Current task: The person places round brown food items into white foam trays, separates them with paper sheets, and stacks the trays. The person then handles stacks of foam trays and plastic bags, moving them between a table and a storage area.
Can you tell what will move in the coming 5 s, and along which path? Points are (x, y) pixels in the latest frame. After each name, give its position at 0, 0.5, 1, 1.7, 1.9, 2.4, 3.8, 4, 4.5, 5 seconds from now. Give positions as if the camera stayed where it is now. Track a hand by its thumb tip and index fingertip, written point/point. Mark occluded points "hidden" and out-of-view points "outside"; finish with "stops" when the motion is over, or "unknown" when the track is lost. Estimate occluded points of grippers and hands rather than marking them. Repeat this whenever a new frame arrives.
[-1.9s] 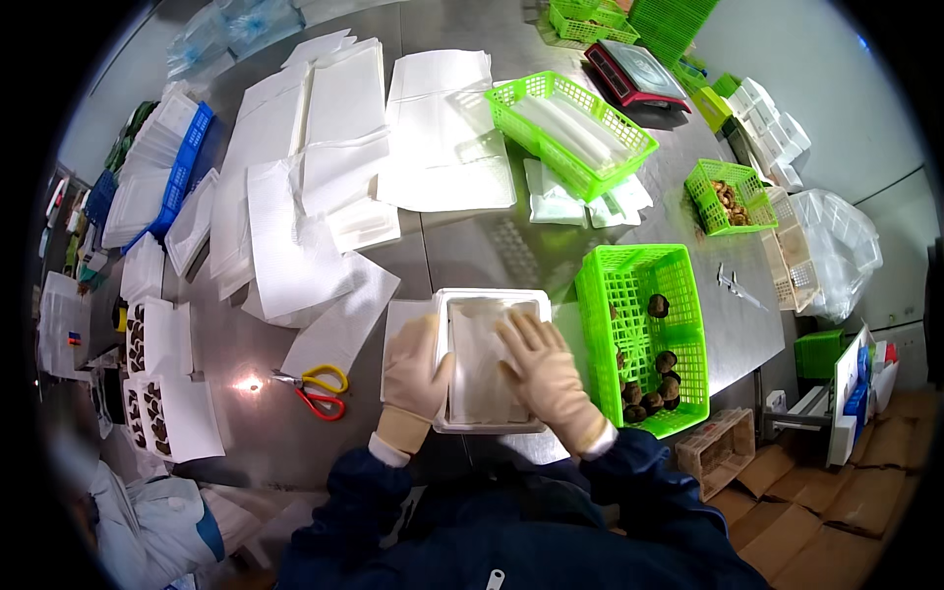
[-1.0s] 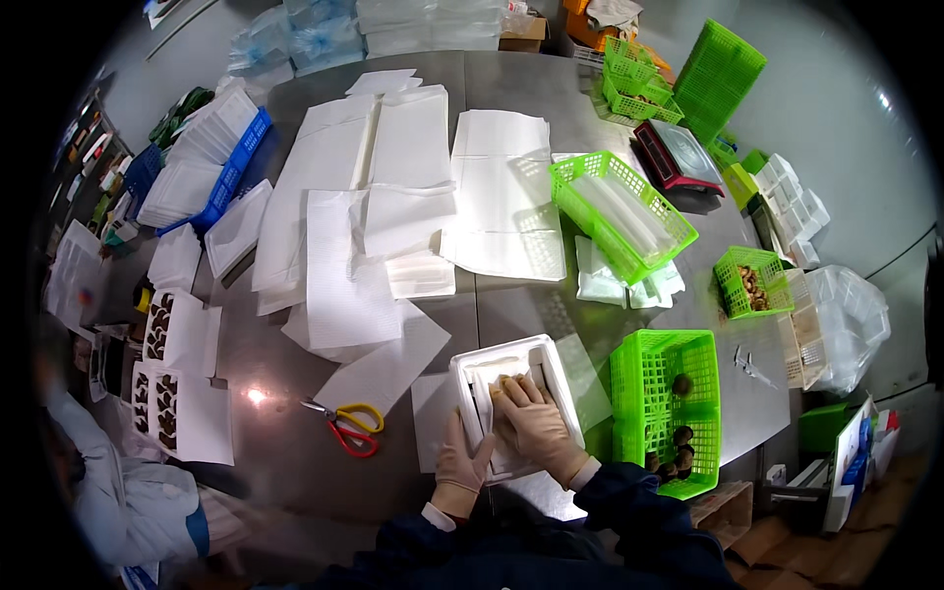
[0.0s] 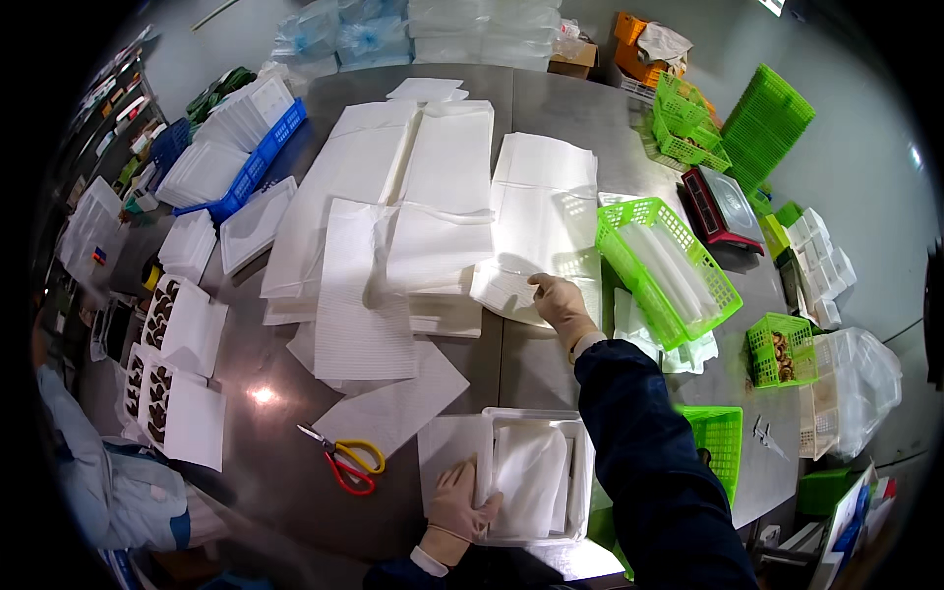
long white paper strip: (541, 243) (536, 259) (528, 348) (552, 386) (544, 409) (585, 377) (542, 442) (542, 442) (534, 435) (532, 442)
round brown mushroom: hidden hidden hidden hidden hidden hidden (665, 495) (510, 509) (495, 512) hidden
left hand: (499, 496)/(473, 459) (497, 497)/(468, 465) (492, 442)/(457, 379) (470, 434)/(480, 424) (474, 458)/(482, 443) (495, 437)/(513, 420) (453, 517)/(448, 494) (469, 517)/(465, 492) (499, 528)/(504, 496) (488, 525)/(509, 513)
right hand: (535, 292)/(530, 276) (547, 287)/(542, 280) (558, 430)/(539, 418) (581, 444)/(567, 432) (600, 472)/(574, 464) (641, 444)/(645, 438) (651, 508)/(671, 484) (510, 525)/(512, 498) (705, 480)/(713, 461) (678, 472)/(692, 452)

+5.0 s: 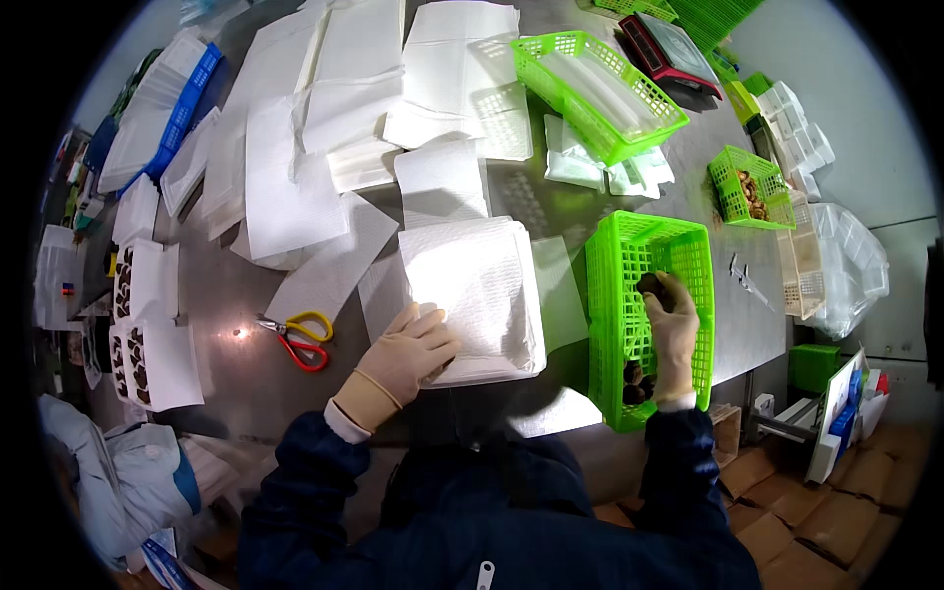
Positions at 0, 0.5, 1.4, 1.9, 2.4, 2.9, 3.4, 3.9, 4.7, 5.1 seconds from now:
round brown mushroom: (653, 288) (502, 351) stops
round brown mushroom: (672, 283) (672, 283) (672, 283) (672, 283) (672, 283) (672, 283) (535, 322) (475, 345) stops
left hand: (437, 367)/(456, 349) (444, 379)/(454, 351) (414, 298)/(413, 279) (439, 341)/(437, 337) (448, 357)/(456, 333) (451, 361)/(452, 346) (456, 360)/(459, 346) (460, 360)/(462, 335) (420, 252)/(411, 243) (414, 271)/(419, 253)
right hand: (647, 297)/(658, 273) (517, 367)/(510, 343) (503, 302)/(517, 275) (517, 329)/(513, 319) (514, 335)/(533, 283) (643, 294)/(642, 265) (545, 337)/(523, 301) (495, 351)/(476, 327) (541, 293)/(544, 270) (489, 282)/(517, 247)

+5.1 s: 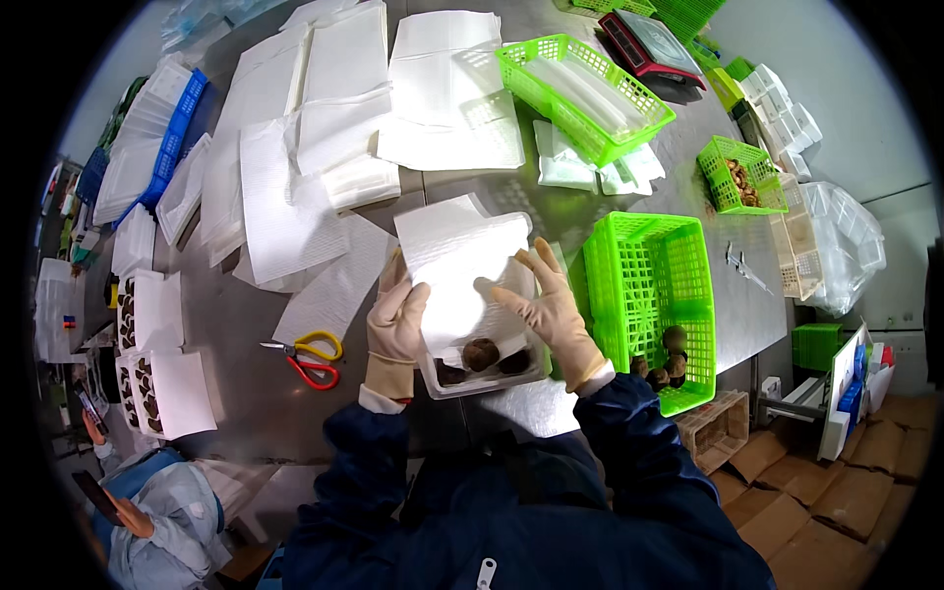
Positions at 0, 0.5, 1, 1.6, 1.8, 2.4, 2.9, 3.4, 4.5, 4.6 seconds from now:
round brown mushroom: hidden hidden hidden hidden hidden hidden hidden (612, 333) (444, 335) (444, 335)
left hand: (417, 287)/(420, 269) (432, 336)/(434, 342) (485, 373)/(478, 334) (486, 362)/(478, 334) (479, 364)/(470, 330) (499, 358)/(496, 340) (521, 353)/(523, 325) (424, 352)/(422, 330) (432, 273)/(433, 264) (427, 279)/(429, 270)
right hand: (490, 292)/(515, 255) (523, 320)/(523, 319) (517, 341)/(533, 340) (517, 351)/(519, 334) (660, 341)/(660, 308) (515, 347)/(509, 311) (660, 351)/(665, 325) (601, 354)/(609, 315) (515, 287)/(533, 248) (509, 291)/(524, 252)

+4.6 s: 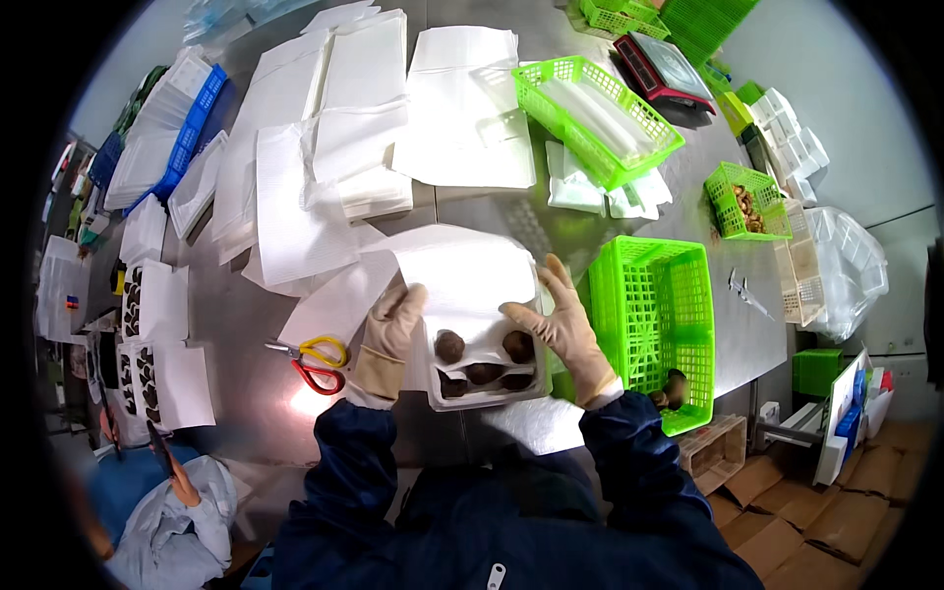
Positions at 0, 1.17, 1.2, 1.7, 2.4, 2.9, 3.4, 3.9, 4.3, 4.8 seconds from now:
long white paper strip: (466, 277) (478, 288) (479, 287) (471, 287) (478, 293) (481, 286) (482, 291) (480, 260) (483, 287) (470, 274)
round brown mushroom: hidden hidden hidden hidden (680, 355) (477, 340) stops
left hand: (435, 294)/(438, 284) (461, 351)/(463, 326) (460, 351)/(463, 328) (447, 355)/(455, 331) (471, 356)/(469, 332) (468, 359)/(461, 322) (443, 282)/(424, 268) (443, 306)/(438, 280) (444, 314)/(435, 304) (467, 326)/(465, 308)
right hand: (515, 309)/(531, 272) (500, 353)/(499, 324) (503, 355)/(500, 328) (609, 354)/(612, 317) (669, 362)/(673, 335) (484, 352)/(482, 324) (541, 316)/(540, 295) (511, 307)/(518, 285) (516, 301)/(515, 300) (518, 319)/(530, 299)

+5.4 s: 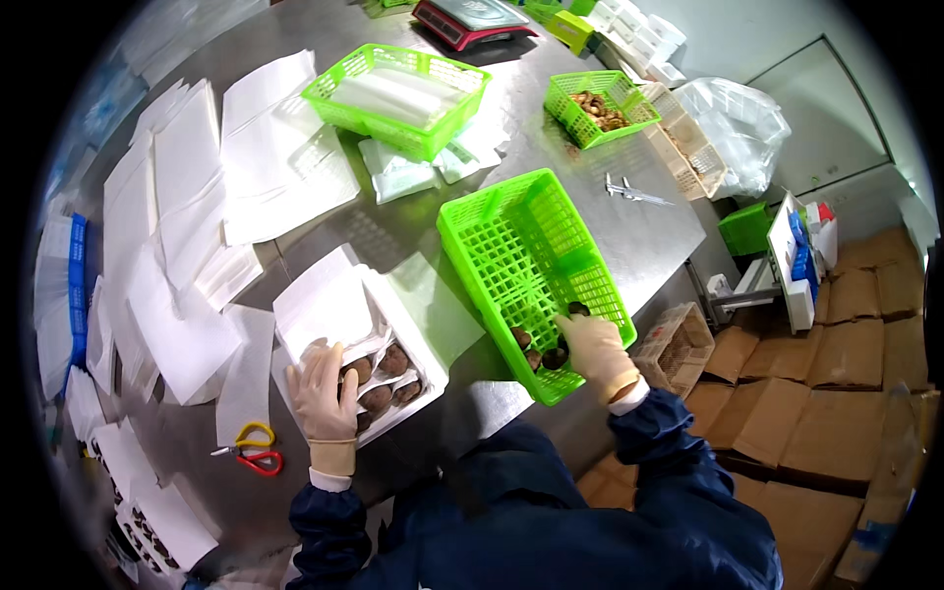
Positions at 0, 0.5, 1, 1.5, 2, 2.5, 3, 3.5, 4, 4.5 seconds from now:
long white paper strip: (325, 310) (329, 304) (331, 298) (331, 295) (334, 298) (341, 302) (331, 305) (337, 306) (341, 318) (346, 314)
left hand: (351, 372)/(340, 348) (380, 351)/(365, 341) (380, 342)/(367, 313) (369, 335)/(361, 311) (330, 385)/(316, 370) (301, 320)/(283, 309) (307, 334)/(289, 312) (309, 345)/(309, 337) (319, 348)/(314, 328) (334, 357)/(327, 334)
right hand: (571, 343)/(553, 320) (411, 336)/(393, 315) (464, 312)/(444, 305) (584, 318)/(585, 309) (345, 362)/(321, 352) (394, 274)/(389, 258) (370, 302)/(371, 291) (369, 305)/(368, 293) (379, 310)/(365, 264) (396, 330)/(384, 292)

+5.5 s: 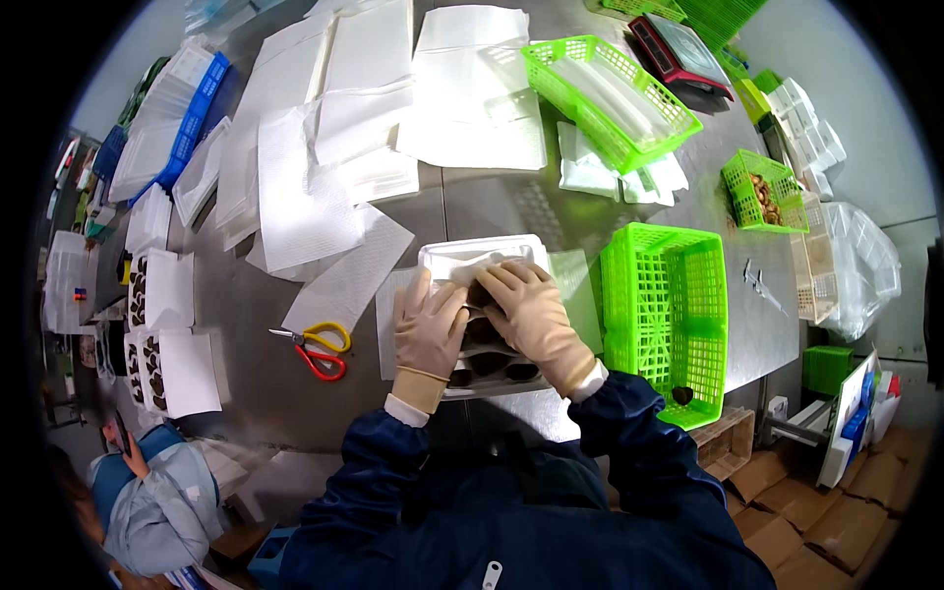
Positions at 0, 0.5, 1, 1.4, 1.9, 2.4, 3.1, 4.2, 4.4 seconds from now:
short white paper sheet: (350, 271) (350, 271) (350, 271) (350, 280) (365, 230) (408, 248) (458, 319) (479, 230) (485, 225)
left hand: (462, 313)/(460, 291) (435, 308)/(435, 281) (331, 319)/(317, 308) (408, 258)/(396, 256) (327, 255)/(327, 265) (335, 262)/(343, 264) (386, 242)/(388, 238) (481, 292)/(482, 271) (486, 295)/(491, 271)
right hand: (492, 305)/(485, 273) (521, 294)/(509, 277) (585, 331)/(578, 314) (575, 342)/(566, 328) (490, 296)/(525, 207) (481, 238)/(474, 232) (519, 237)/(505, 218) (513, 290)/(505, 281) (524, 308)/(511, 285)

